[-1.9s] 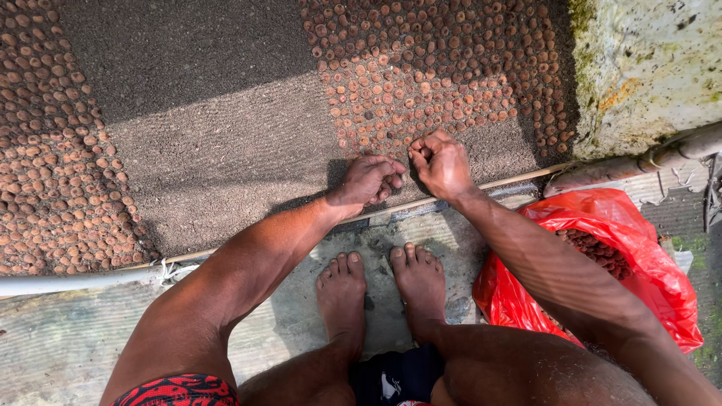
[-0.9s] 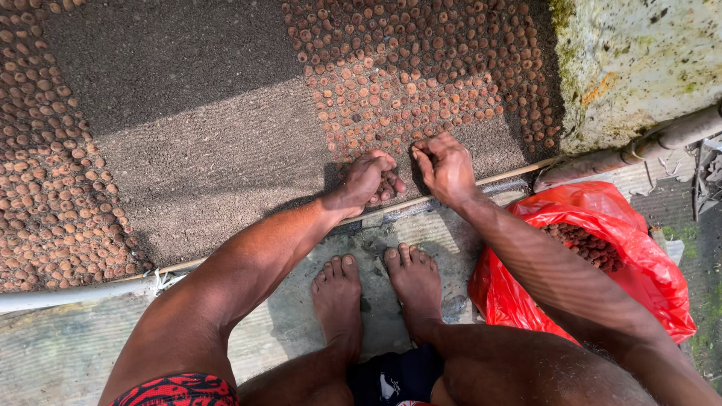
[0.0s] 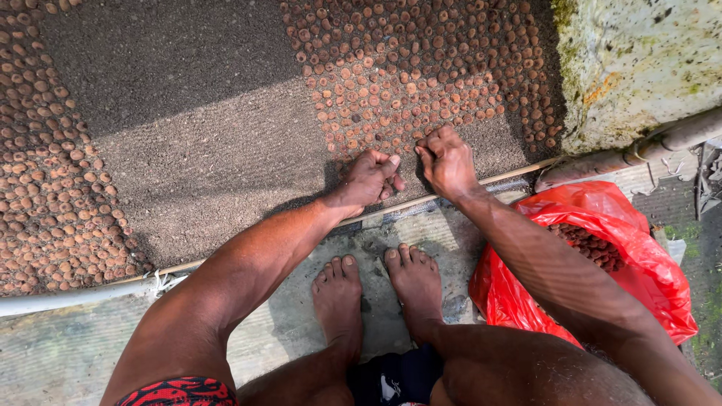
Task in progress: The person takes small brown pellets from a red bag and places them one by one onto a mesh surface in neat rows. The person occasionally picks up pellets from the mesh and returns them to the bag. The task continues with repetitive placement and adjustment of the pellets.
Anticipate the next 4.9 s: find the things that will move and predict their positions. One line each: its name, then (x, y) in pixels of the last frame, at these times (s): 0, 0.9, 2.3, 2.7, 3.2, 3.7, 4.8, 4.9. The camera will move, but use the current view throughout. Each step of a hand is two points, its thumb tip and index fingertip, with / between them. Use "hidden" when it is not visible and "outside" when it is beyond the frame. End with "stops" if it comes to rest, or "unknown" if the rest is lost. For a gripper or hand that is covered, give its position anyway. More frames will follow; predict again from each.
handful of brown pellets: (386, 185) hidden hidden hidden (418, 180) (428, 196) hidden hidden
left hand: (399, 158)/(396, 174) (404, 169)/(409, 167) (437, 162)/(431, 162) (426, 166)/(426, 156) (410, 130)/(431, 161) (417, 141)/(435, 171) (429, 161)/(436, 162) (433, 165)/(440, 163)
right hand: (421, 148)/(423, 145) (436, 148)/(436, 144) (439, 169)/(439, 164) (454, 144)/(458, 143) (418, 205)/(422, 170) (426, 203)/(429, 190) (477, 146)/(483, 140) (472, 145)/(479, 139)

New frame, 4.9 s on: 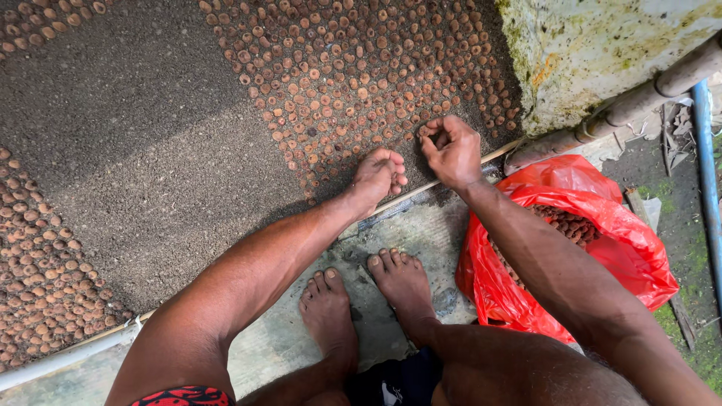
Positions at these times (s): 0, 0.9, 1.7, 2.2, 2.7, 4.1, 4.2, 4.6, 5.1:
small brown pellet: hidden hidden hidden (414, 162) (455, 117) hidden hidden hidden hidden
left hand: (394, 163)/(401, 160) (405, 162)/(404, 154) (401, 157)/(402, 145) (418, 144)/(412, 159) (402, 150)/(409, 144) (427, 146)/(424, 141) (425, 148)/(419, 140) (412, 141)/(413, 140) (394, 157)/(393, 184)
right hand: (427, 138)/(432, 131) (433, 130)/(435, 126) (450, 124)/(448, 112) (417, 167)/(417, 151) (461, 122)/(460, 113) (427, 156)/(429, 146) (432, 153)/(432, 146) (478, 108)/(482, 106) (389, 180)/(393, 174)

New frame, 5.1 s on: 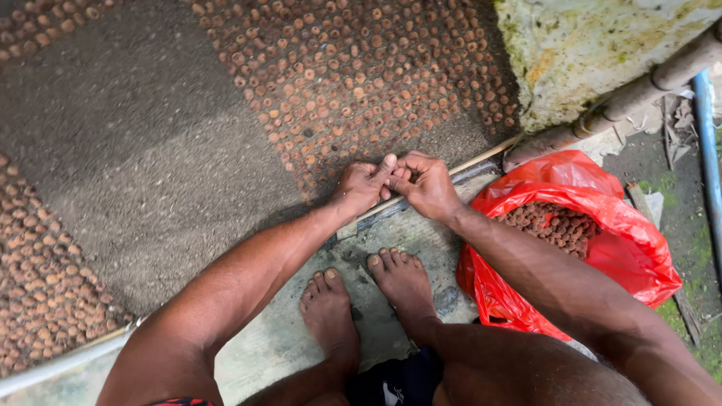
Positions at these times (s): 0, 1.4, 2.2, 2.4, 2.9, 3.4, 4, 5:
left hand: (392, 159)/(392, 186) (321, 201)/(318, 204) (317, 197)/(314, 197) (330, 197)/(324, 204) (316, 201)/(316, 195) (339, 190)/(331, 205) (322, 200)/(323, 187) (339, 202)/(337, 176)
right hand: (388, 183)/(392, 176) (322, 217)/(322, 208) (330, 209)/(322, 199) (330, 219)/(329, 215) (337, 187)/(335, 178) (337, 211)/(337, 207) (342, 185)/(345, 176) (351, 186)/(355, 178)

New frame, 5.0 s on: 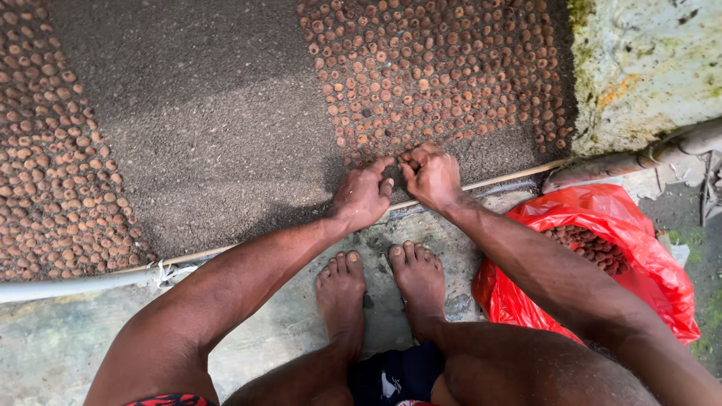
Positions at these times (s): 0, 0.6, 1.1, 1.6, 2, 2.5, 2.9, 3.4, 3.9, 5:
handful of brown pellets: hidden hidden hidden (586, 248) (412, 181) (390, 176) (383, 174) (375, 172) (378, 171) (384, 174)
left hand: (390, 180)/(393, 154) (465, 194)/(469, 177) (541, 256)/(550, 248) (491, 183)/(486, 199) (400, 142)/(440, 158) (387, 143)/(417, 142) (384, 143)/(406, 150) (382, 154)/(384, 161) (385, 149)/(386, 157) (395, 153)/(395, 160)
right hand: (402, 167)/(407, 160) (620, 213)/(615, 223) (533, 269)/(558, 253) (585, 230)/(571, 236) (408, 174)/(410, 168) (383, 181)/(387, 163) (379, 164)/(374, 149) (433, 143)/(429, 139) (418, 155)/(422, 150) (428, 153)/(432, 146)

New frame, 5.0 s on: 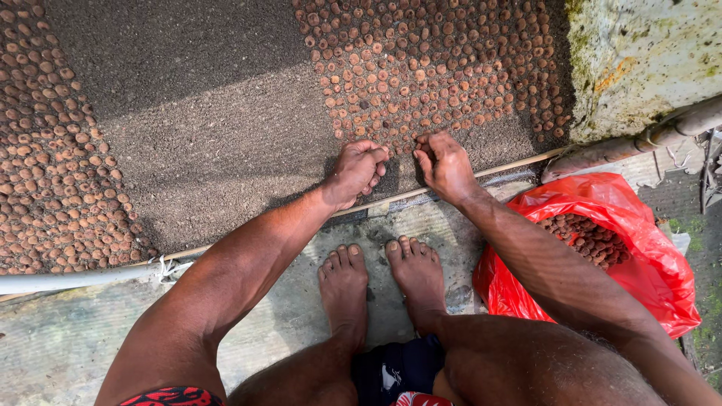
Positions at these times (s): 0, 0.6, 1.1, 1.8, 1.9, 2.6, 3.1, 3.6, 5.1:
handful of brown pellets: (375, 173) (377, 173) (379, 173) (381, 172) (382, 173) (388, 173) (394, 174) (400, 174) (428, 172)
left hand: (385, 151)/(386, 158) (390, 155)/(389, 161) (391, 155)/(390, 160) (392, 157)/(390, 162) (392, 157)/(391, 161) (400, 155)/(399, 161) (402, 157)/(406, 162) (410, 161)/(414, 161) (438, 151)/(440, 152)
right hand: (419, 150)/(423, 143) (424, 156)/(430, 145) (427, 156)/(435, 149) (429, 146)/(434, 142) (435, 147)/(439, 142) (445, 148)/(449, 137) (453, 148)/(458, 141) (466, 150)/(464, 136) (471, 143)/(476, 137)

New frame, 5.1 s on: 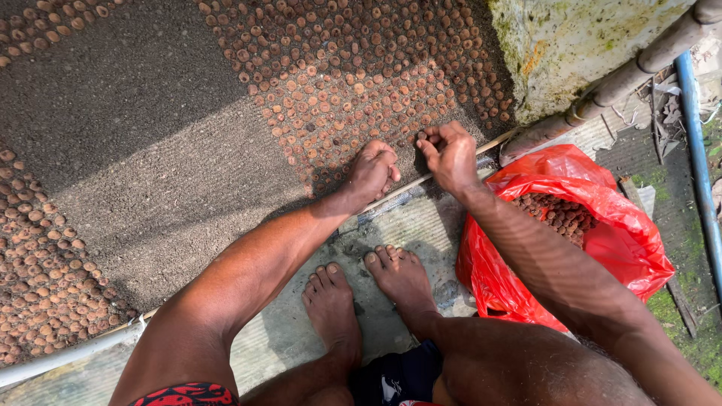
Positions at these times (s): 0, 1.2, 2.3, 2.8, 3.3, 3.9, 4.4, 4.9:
handful of brown pellets: (386, 177) (392, 172) (404, 169) (415, 170) (408, 169) (412, 169) (411, 161) (408, 170)
left hand: (391, 156)/(394, 156) (399, 153)/(404, 156) (414, 142)/(412, 152) (425, 139)/(422, 168) (416, 150)/(424, 155) (418, 142)/(425, 161) (412, 146)/(426, 148) (419, 150)/(418, 151)
right hand: (421, 142)/(425, 136) (442, 134)/(442, 130) (447, 122)/(450, 120) (427, 160)/(426, 155) (458, 123)/(460, 116) (465, 122)/(464, 118) (457, 132)/(454, 124) (473, 113)/(469, 113)

